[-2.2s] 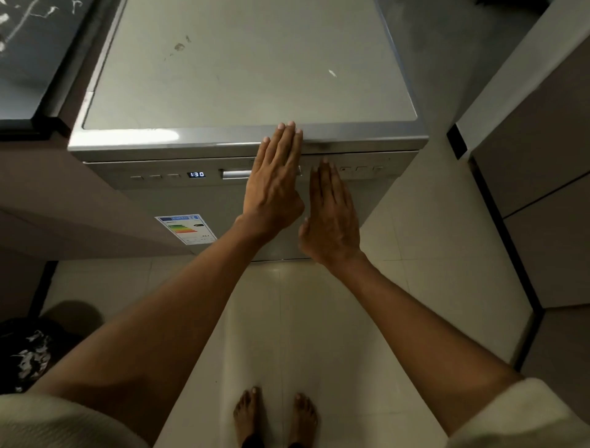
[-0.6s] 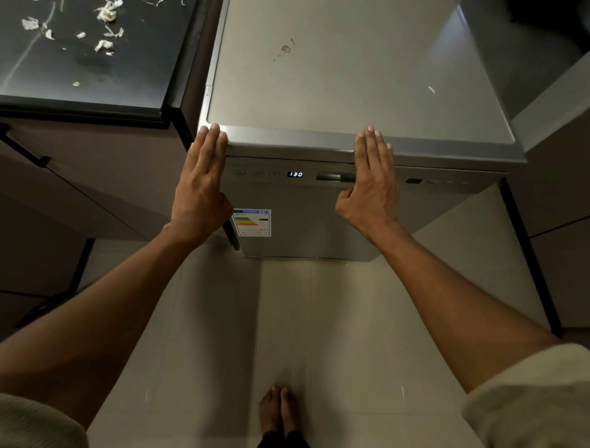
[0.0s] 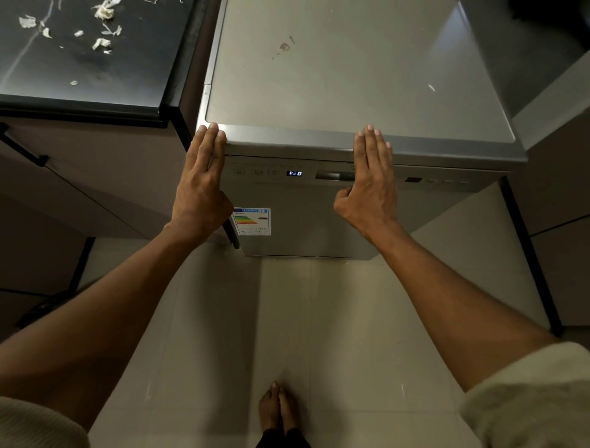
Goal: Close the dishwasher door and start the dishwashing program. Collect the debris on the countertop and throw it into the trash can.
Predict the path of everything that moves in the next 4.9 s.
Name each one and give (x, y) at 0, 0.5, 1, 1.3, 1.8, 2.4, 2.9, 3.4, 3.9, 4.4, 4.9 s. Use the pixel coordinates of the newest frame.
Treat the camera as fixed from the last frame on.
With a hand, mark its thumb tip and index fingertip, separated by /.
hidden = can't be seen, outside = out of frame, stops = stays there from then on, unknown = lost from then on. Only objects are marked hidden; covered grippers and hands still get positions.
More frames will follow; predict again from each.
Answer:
pale vegetable peel scraps: (104, 14) (104, 14) (104, 14) (104, 14) (104, 14) (104, 14) (104, 14) (104, 14) (104, 14) (104, 14) outside
left hand: (240, 192)/(215, 134) (243, 191)/(215, 134) (242, 192)/(215, 134) (245, 193)/(215, 134) (243, 205)/(219, 136) (146, 161)/(119, 90) (65, 127)/(38, 57) (35, 101)/(18, 53) (18, 47)/(8, 27) outside outside
right hand: (351, 191)/(366, 134) (351, 191)/(368, 134) (350, 192)/(367, 134) (349, 192)/(366, 134) (348, 194)/(366, 136) (204, 145)/(203, 85) (102, 103)/(114, 52) (55, 74)/(100, 47) (45, 36)/(91, 11) (5, 38)/outside outside

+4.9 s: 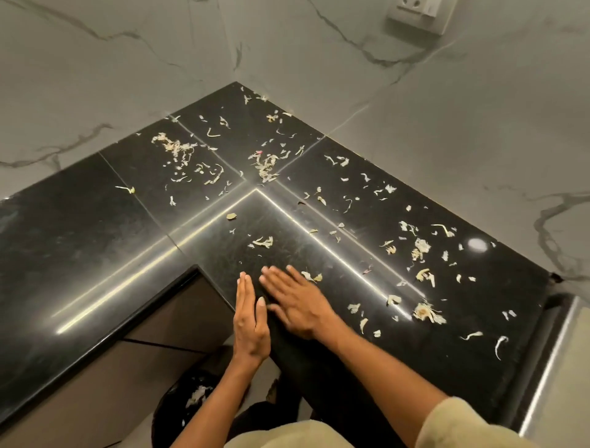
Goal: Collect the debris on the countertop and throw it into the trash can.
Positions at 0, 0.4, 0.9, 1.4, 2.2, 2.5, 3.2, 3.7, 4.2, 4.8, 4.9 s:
pale vegetable peel scraps: (300, 203) (301, 205) (329, 262) (329, 264) (343, 273) (337, 275) (327, 251) (330, 252) (319, 246) (306, 233) (303, 234)
left hand: (260, 297)/(245, 276) (294, 293)/(282, 265) (328, 307)/(321, 274) (337, 307)/(325, 275) (353, 300)/(338, 271) (330, 300)/(320, 272) (262, 278)/(250, 254) (291, 245)/(274, 224) (271, 254)/(266, 231) (317, 274)/(312, 245) (329, 276)/(322, 246)
right hand: (275, 298)/(270, 271) (326, 281)/(343, 256) (338, 306)/(381, 298) (375, 304)/(407, 284) (361, 284)/(391, 266) (388, 307)/(425, 292) (320, 263)/(354, 246) (323, 274)/(356, 257) (289, 256)/(332, 243) (385, 293)/(426, 286) (417, 306)/(465, 309)

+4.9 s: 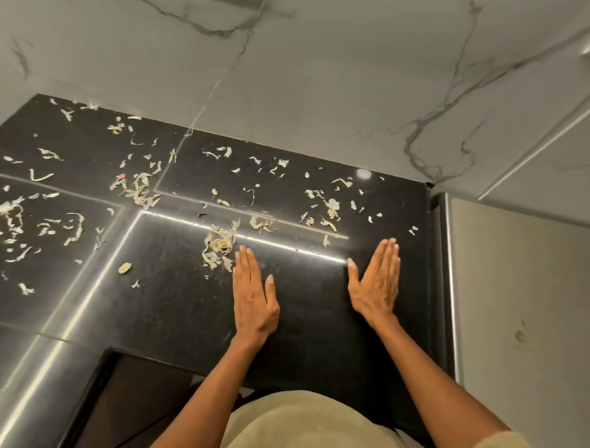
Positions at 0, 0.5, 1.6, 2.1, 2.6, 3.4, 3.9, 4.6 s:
pale vegetable peel scraps: (221, 243) (228, 242) (226, 243) (227, 237) (225, 238) (229, 233) (232, 231) (223, 232)
left hand: (268, 277)/(247, 251) (307, 271)/(291, 245) (274, 265)/(252, 243) (228, 270)/(198, 259) (232, 264)/(202, 255) (228, 254)/(202, 240) (232, 253)/(206, 238) (215, 257)/(197, 241)
right hand: (352, 261)/(387, 244) (334, 252)/(358, 228) (345, 197)/(373, 185) (295, 209)/(305, 188) (344, 189)/(369, 174) (292, 188)/(310, 166) (311, 210)/(326, 189) (250, 238)/(272, 208)

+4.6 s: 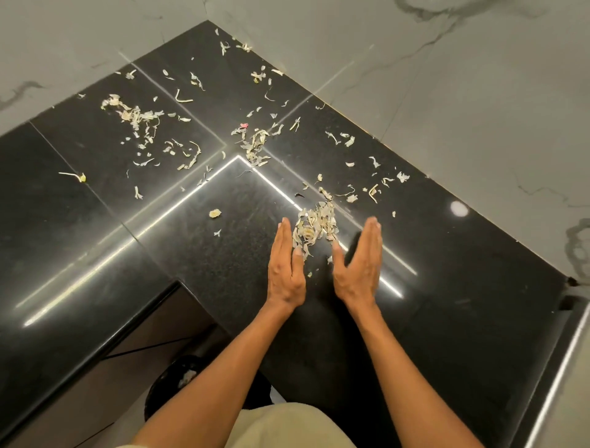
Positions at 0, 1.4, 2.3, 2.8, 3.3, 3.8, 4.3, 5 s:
pale vegetable peel scraps: (313, 224) (278, 181) (234, 146) (228, 138) (228, 134) (241, 142) (240, 139) (246, 140)
left hand: (296, 247)/(286, 222) (127, 225)/(113, 206) (94, 216)/(77, 202) (46, 205)/(30, 193) (61, 165)/(48, 154) (69, 139)/(54, 124) (94, 103)/(83, 88) (127, 81)/(117, 62)
right hand: (336, 243)/(371, 223) (233, 193)/(250, 170) (128, 183)/(129, 159) (85, 167)/(85, 146) (79, 152)/(81, 130) (148, 124)/(157, 107) (157, 128)/(173, 105) (156, 128)/(175, 107)

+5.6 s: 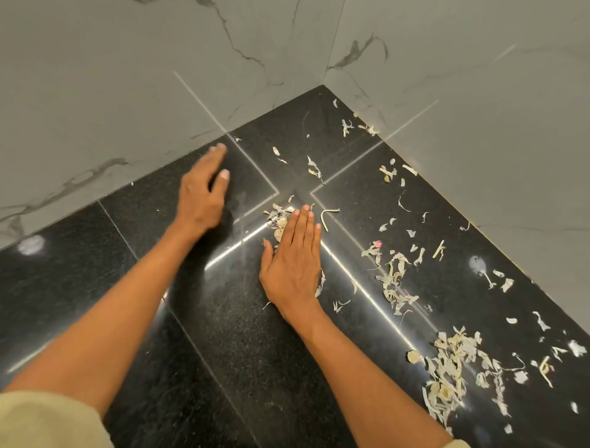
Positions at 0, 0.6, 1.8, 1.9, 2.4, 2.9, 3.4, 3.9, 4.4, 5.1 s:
pale vegetable peel scraps: (392, 277) (393, 278) (345, 274) (346, 275) (339, 272) (330, 267) (320, 254) (318, 253) (316, 254) (313, 258)
left hand: (224, 174)/(220, 149) (289, 178)/(292, 154) (336, 210)/(335, 190) (336, 211)/(336, 189) (334, 210)/(334, 187) (334, 185)/(331, 164) (316, 137)/(314, 118) (308, 138)/(303, 119) stops
right hand: (271, 241)/(302, 214) (271, 240)/(302, 214) (399, 219)/(414, 203) (397, 220)/(416, 203) (404, 184)/(410, 169) (382, 176)/(383, 158) (362, 137)/(363, 117) (345, 125)/(343, 112) (334, 116)/(333, 101) (317, 113)/(312, 97)

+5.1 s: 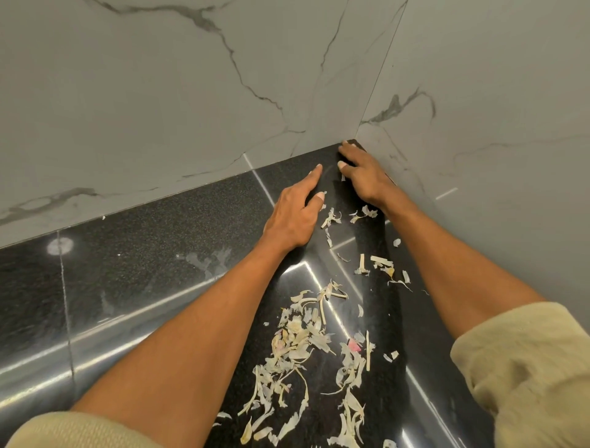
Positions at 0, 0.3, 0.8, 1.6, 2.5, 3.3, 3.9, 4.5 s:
pale vegetable peel scraps: (309, 346) (312, 347) (312, 349) (313, 359) outside outside outside outside
left hand: (321, 195)/(318, 169) (321, 197)/(320, 170) (329, 219)/(340, 195) (314, 304)/(339, 279) (161, 440)/(178, 381) (157, 440)/(167, 375) (264, 388)/(254, 325) outside/(319, 413)
right hand: (341, 168)/(339, 151) (353, 218)/(335, 205) (350, 238)/(341, 215) (351, 306)/(337, 279) (227, 430)/(250, 365) (336, 445)/(363, 394) outside/(342, 402) outside/(401, 427)

